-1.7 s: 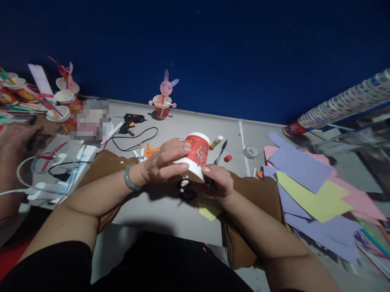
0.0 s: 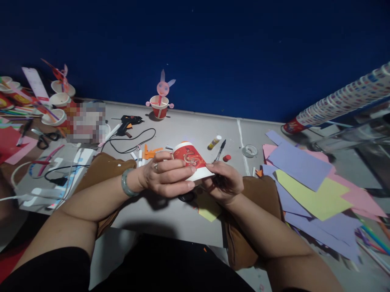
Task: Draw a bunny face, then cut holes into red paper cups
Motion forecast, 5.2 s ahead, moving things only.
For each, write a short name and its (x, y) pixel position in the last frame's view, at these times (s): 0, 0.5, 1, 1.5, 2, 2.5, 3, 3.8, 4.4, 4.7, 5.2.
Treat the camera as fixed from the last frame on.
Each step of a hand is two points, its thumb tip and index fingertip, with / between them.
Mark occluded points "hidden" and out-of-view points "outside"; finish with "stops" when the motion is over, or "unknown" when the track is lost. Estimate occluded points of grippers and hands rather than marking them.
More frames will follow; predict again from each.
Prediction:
red paper cup: (192, 161) (190, 156) (183, 148) (184, 150) (184, 149) (185, 150) (185, 148) (183, 142) stops
small black thread snips: (217, 178) (213, 157) (193, 160) (191, 161) (190, 159) (190, 157) (189, 156) stops
left hand: (187, 181)/(187, 187) (190, 174)/(184, 138) (182, 148)/(176, 129) (184, 150)/(178, 133) (186, 154)/(179, 134) (187, 153)/(182, 137) (187, 155)/(179, 150) (183, 152)/(180, 153) stops
right hand: (203, 173)/(206, 165) (206, 161)/(207, 150) (197, 167)/(190, 160) (191, 162)/(190, 167) (191, 160)/(190, 168) (191, 159)/(190, 168) (190, 159)/(188, 166) (189, 155)/(189, 165) (190, 157)/(191, 164) (190, 154)/(188, 164) (191, 154)/(189, 163)

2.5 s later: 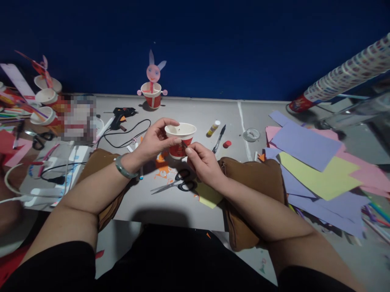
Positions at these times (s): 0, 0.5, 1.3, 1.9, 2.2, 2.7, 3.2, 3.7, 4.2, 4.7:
red paper cup: (180, 139) (180, 137) (178, 130) (178, 129) (179, 130) (179, 130) (180, 130) (180, 135) (175, 133) (175, 133)
small black thread snips: (185, 146) (185, 145) (183, 144) (184, 143) (184, 143) (184, 143) (184, 143) (187, 149) (188, 141) (193, 144)
left hand: (182, 141)/(176, 125) (182, 144)/(174, 139) (179, 141)/(176, 143) (179, 141)/(177, 143) (178, 141)/(178, 142) (179, 141)/(178, 142) (178, 143)/(179, 139) (181, 148)/(178, 120) stops
right hand: (186, 148)/(187, 157) (186, 148)/(185, 156) (185, 144)/(187, 154) (186, 146)/(188, 153) (186, 143)/(185, 154) (187, 142)/(186, 152) (185, 145)/(188, 153) (189, 146)/(187, 155) (189, 142)/(190, 152) (189, 145)/(190, 146)

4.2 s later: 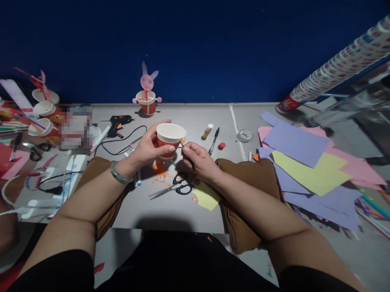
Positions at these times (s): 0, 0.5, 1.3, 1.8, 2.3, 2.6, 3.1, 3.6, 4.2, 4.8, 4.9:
red paper cup: (170, 138) (170, 138) (168, 138) (168, 138) (168, 138) (168, 140) (164, 134) (177, 147) (184, 135) (177, 145) (177, 147)
small black thread snips: (182, 145) (188, 147) (187, 148) (187, 154) (181, 146) (185, 147) (190, 140) (194, 142) (199, 136) (204, 134) (204, 135)
left hand: (175, 149)/(171, 123) (177, 151)/(171, 124) (177, 154)/(172, 126) (174, 149)/(172, 127) (176, 156)/(173, 125) (177, 159)/(174, 127) (176, 150)/(166, 119) (179, 159)/(183, 135) (177, 159)/(188, 156) (176, 139)/(175, 141) (176, 139)/(177, 141)
right hand: (183, 146)/(185, 155) (183, 149)/(185, 150) (182, 150)/(184, 151) (181, 145)/(182, 155) (182, 147)/(184, 155) (181, 150)/(185, 154) (184, 145)/(192, 149) (186, 145)/(192, 148) (189, 141)/(198, 144) (198, 134)/(195, 141) (200, 134)/(196, 141)

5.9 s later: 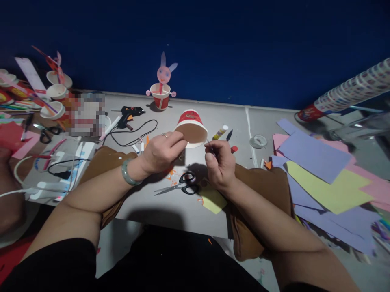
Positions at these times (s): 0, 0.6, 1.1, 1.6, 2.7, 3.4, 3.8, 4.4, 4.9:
red paper cup: (191, 128) (200, 133) (183, 134) stops
small black thread snips: (211, 149) (222, 143) (202, 144) (200, 149) (202, 152) (206, 150) stops
left hand: (181, 145)/(183, 146) (190, 149)/(179, 116) (180, 125)/(187, 125) (181, 126)/(187, 125) (182, 134)/(185, 123) (179, 134)/(183, 114) (180, 136)/(183, 117) (182, 135)/(185, 116) (182, 134)/(186, 121)
right hand: (205, 154)/(205, 148) (211, 142)/(223, 146) (202, 146)/(206, 149) (195, 152)/(198, 150) (197, 152)/(202, 155) (201, 150)/(208, 152) (203, 151)/(210, 154) stops

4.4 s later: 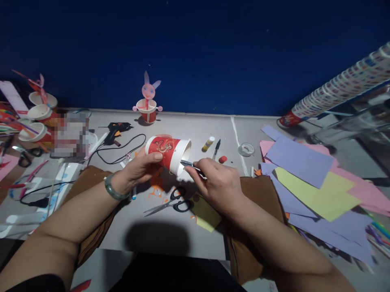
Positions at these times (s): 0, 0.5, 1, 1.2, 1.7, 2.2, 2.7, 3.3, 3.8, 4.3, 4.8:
red paper cup: (168, 153) (167, 151) (166, 154) (177, 154) (183, 152) (180, 173) (180, 172) (179, 149) stops
small black thread snips: (193, 166) (192, 167) (205, 169) (207, 165) (205, 160) (197, 155) (199, 153) (191, 151) (191, 154) stops
left hand: (164, 154)/(169, 132) (163, 152)/(170, 136) (155, 137)/(165, 140) (164, 138)/(176, 146) (177, 140)/(180, 150) (182, 170)/(182, 165) (181, 169)/(177, 167) (176, 150)/(176, 151) (181, 155)/(174, 158) (182, 156)/(175, 162) (182, 157)/(176, 161)
right hand: (188, 168)/(196, 170) (187, 167)/(195, 170) (189, 170)/(197, 152) (193, 163)/(192, 147) (190, 161)/(196, 163) (187, 159)/(192, 163) (189, 156)/(193, 162) (194, 154)/(193, 155) (188, 160)/(190, 154) stops

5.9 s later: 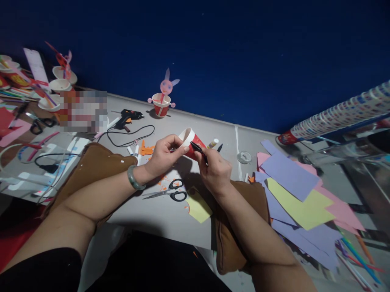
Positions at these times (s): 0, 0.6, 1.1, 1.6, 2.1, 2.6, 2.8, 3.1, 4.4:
left hand: (190, 147)/(182, 150) (189, 145)/(182, 148) (188, 144)/(182, 149) (189, 146)/(185, 150) (189, 145)/(183, 150) (185, 137)/(180, 141) (186, 139)/(182, 143) (187, 141)/(183, 145) (187, 143)/(184, 146)
right hand: (197, 154)/(197, 150) (197, 154)/(198, 153) (197, 154)/(198, 152) (197, 154)/(199, 154) (198, 154)/(199, 155) (196, 153)/(198, 154) (195, 153)/(196, 155) (195, 153)/(196, 156) (195, 153)/(197, 159)

